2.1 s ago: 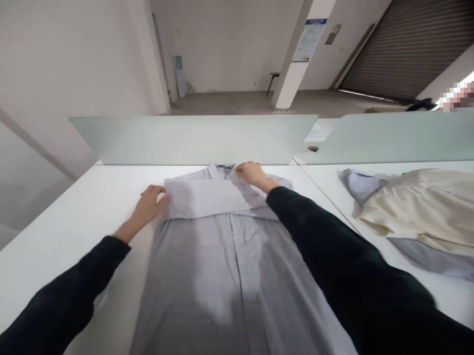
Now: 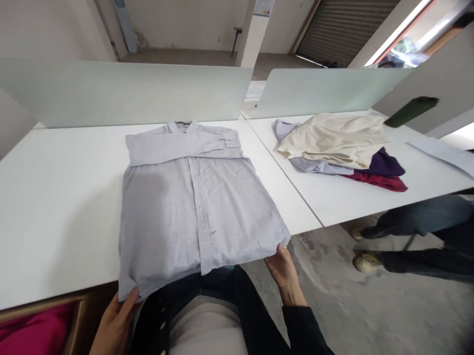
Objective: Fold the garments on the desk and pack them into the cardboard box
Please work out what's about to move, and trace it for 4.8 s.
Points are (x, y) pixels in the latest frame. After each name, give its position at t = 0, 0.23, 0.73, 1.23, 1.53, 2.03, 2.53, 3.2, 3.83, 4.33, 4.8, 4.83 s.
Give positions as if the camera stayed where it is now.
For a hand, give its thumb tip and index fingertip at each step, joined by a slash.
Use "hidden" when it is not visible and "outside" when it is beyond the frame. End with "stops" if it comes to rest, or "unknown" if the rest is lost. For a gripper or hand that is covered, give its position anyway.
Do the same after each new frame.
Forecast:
light grey button-up shirt: (194, 197) (195, 198) (201, 214) (193, 173) (188, 154) (191, 161) (194, 163) (189, 177) (196, 183) (196, 183) (174, 189) (171, 189)
left hand: (141, 287)/(138, 283) (149, 286)/(148, 285) unknown

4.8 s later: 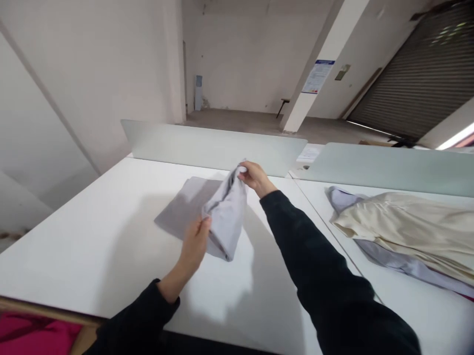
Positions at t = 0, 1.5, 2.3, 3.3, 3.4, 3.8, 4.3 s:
light grey button-up shirt: (207, 215) (194, 219) (202, 224) (213, 243) (215, 250) (218, 276) (216, 281)
right hand: (238, 166)/(243, 166) (196, 184)/(196, 180) (230, 188)/(232, 183) (260, 281)/(262, 288) (267, 293)/(269, 300) (271, 294)/(267, 295) (246, 251)/(255, 259)

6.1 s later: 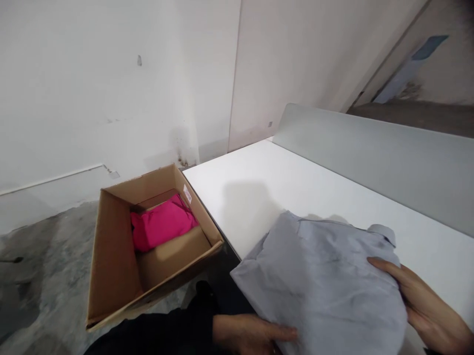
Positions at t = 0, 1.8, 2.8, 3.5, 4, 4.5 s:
light grey button-up shirt: (326, 286) (143, 213) (142, 214) hidden hidden hidden
cream zip-up jacket with blue patch: hidden hidden hidden hidden outside (419, 329)
left hand: (297, 341)/outside (119, 217)/(112, 205) (147, 210)/(144, 206) (263, 275)/(267, 272) (289, 307)/(295, 301) outside/(432, 336)
right hand: (359, 260)/(358, 251) (168, 213)/(169, 207) (181, 225)/(177, 228) (311, 320)/(305, 316) outside outside

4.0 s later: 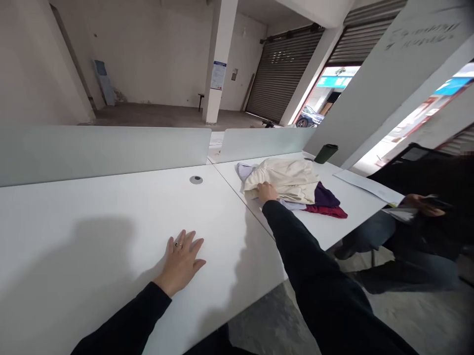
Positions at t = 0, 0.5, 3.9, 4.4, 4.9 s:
cream zip-up jacket with blue patch: (285, 179) (236, 184) hidden hidden outside
left hand: (200, 259)/(201, 243) (267, 198)/(240, 177) unknown
right hand: (254, 184)/(257, 185) (256, 132)/(258, 145) unknown

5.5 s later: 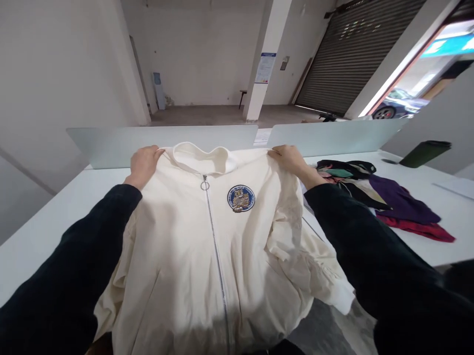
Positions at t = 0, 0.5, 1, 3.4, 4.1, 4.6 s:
cream zip-up jacket with blue patch: (216, 251) (216, 242) (213, 235) (210, 232) (214, 232) hidden
left hand: (163, 150)/(160, 159) (176, 176)/(173, 180) (183, 176)/(179, 178) unknown
right hand: (270, 153)/(271, 160) (240, 174)/(239, 175) (217, 174)/(219, 174) (336, 206)/(335, 200) (363, 202)/(363, 195) unknown

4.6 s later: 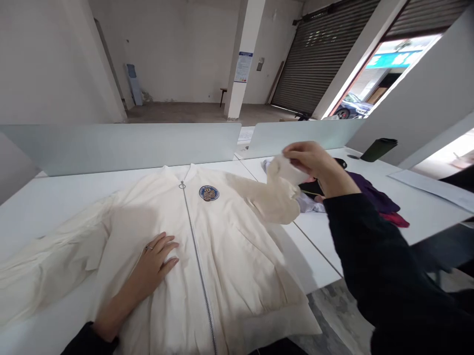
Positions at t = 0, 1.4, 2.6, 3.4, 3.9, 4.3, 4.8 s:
cream zip-up jacket with blue patch: hidden (201, 245) (200, 240) hidden hidden (206, 238) (207, 237)
left hand: (174, 257)/(179, 247) (182, 193)/(180, 182) (126, 210)/(125, 206) unknown

